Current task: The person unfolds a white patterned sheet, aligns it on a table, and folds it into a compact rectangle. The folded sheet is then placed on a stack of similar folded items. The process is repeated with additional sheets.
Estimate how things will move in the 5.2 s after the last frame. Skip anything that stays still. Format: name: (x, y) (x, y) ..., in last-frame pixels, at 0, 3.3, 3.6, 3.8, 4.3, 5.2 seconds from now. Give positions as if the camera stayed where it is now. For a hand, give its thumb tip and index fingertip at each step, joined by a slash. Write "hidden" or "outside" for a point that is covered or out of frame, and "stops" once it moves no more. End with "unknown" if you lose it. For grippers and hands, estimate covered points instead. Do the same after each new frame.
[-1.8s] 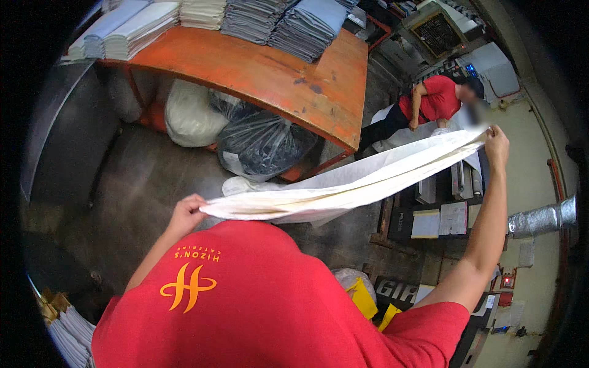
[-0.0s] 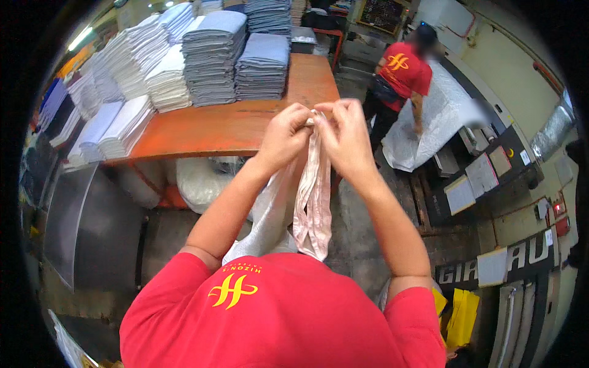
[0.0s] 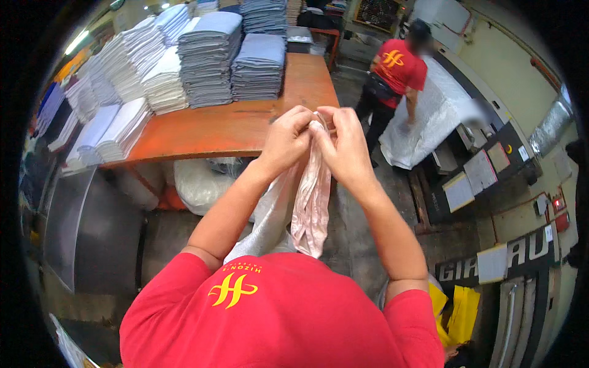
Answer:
white damask patterned sheet: (306, 189) (327, 65) (320, 62) (321, 63) (310, 86) (305, 117)
right hand: (318, 123)/(324, 107) outside outside outside (337, 44)/(341, 42) (342, 152)/(346, 142)

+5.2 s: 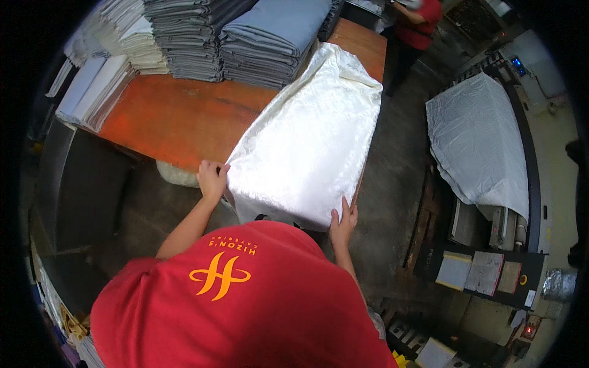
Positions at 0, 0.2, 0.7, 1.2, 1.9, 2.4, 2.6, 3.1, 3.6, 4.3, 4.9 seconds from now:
white damask patterned sheet: (308, 143) (305, 150) (303, 159) (300, 170) (359, 212) (458, 42) (504, 46) (304, 175) (314, 153) (316, 144) (319, 143)
left hand: (228, 168)/(220, 166) (227, 170)/(217, 165) (233, 179)/(229, 180) (230, 190)/(234, 190) unknown
right hand: (337, 212)/(349, 199) (342, 215)/(358, 213) (339, 222)/(343, 224) (333, 234)/(327, 230) unknown

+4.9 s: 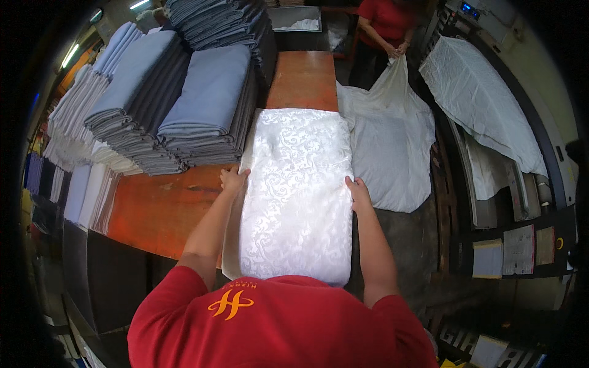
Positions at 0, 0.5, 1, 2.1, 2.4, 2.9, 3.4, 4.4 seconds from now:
white damask patterned sheet: (294, 193) (293, 213) (276, 139) (275, 289) (291, 243) (293, 255) (234, 230) (263, 239)
left hand: (245, 173)/(232, 165) (232, 133)/(235, 134) (108, 83)/(134, 72) (199, 272)/(200, 255) (240, 214)/(241, 204) (238, 251)/(241, 242) (141, 169)/(153, 168) (212, 248)/(207, 248)
right hand: (346, 176)/(346, 179) (378, 155)/(374, 153) (517, 145)/(491, 126) (376, 313)/(377, 299) (364, 237)/(361, 230) (351, 274)/(355, 268) (343, 150)/(341, 151) (318, 250)/(327, 250)

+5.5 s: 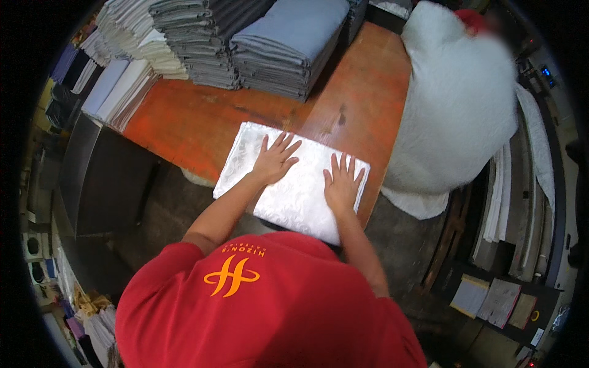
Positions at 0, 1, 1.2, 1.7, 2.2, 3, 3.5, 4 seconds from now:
white damask patterned sheet: (293, 181) (288, 186) (285, 186) (173, 176) (162, 139) (91, 66) (156, 23) (151, 22)
left hand: (297, 162)/(296, 141) (251, 192)/(245, 177) (245, 208)/(254, 188) (190, 181)/(209, 180) (133, 140)/(143, 134) (93, 98)/(101, 89) (156, 35)/(157, 45) (155, 39)/(157, 42)
right hand: (324, 170)/(335, 153) (233, 180)/(259, 159) (238, 176)/(251, 166) (175, 152)/(184, 141) (224, 104)/(229, 104) (114, 12)/outside (175, 8)/outside (179, 31)/(174, 25)

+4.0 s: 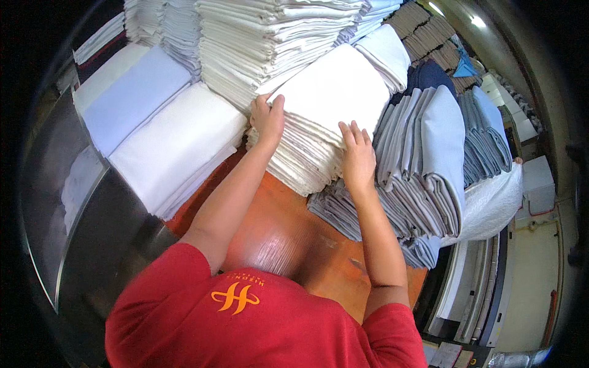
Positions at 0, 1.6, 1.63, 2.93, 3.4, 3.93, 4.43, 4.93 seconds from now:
white damask patterned sheet: (331, 92) (315, 96) (315, 92) (375, 180) hidden hidden hidden hidden
left hand: (281, 98)/(270, 96) (281, 108)/(276, 95) (281, 107)/(276, 93) (341, 352)/(356, 344) (371, 366)/(383, 360) (402, 340)/(409, 333) (408, 322)/(409, 315) (371, 321)/(368, 318)
right hand: (350, 147)/(345, 124) (324, 60)/(335, 57) (324, 60)/(335, 57) outside outside outside (380, 366)/(377, 367) (403, 338)/(400, 339)

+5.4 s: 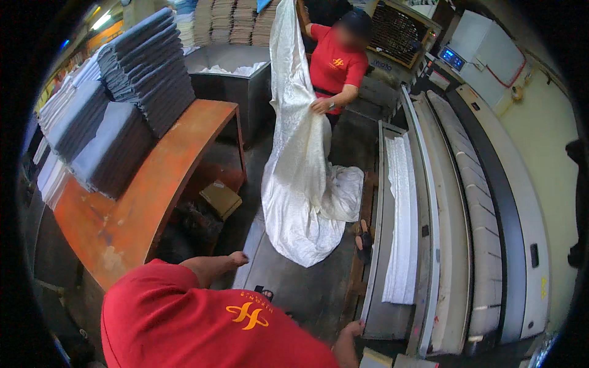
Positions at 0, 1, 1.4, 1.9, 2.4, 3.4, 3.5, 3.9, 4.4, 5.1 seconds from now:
white damask patterned sheet: (400, 219) (400, 219) (392, 214) (336, 253) (288, 313) (200, 336) (193, 329) outside outside (156, 357)
left hand: (247, 264)/(246, 262) (272, 268)/(268, 267) (281, 276)/(286, 269) (244, 283)/(245, 264) (216, 342)/(224, 342) (126, 339)/(135, 359) (129, 322)/(139, 349) (139, 328)/(149, 333) outside outside
right hand: (360, 320)/(359, 322) (371, 273)/(375, 273) (351, 270)/(355, 266) (219, 292)/(224, 283) outside (128, 357)/(138, 354) (115, 359)/(124, 356) unknown

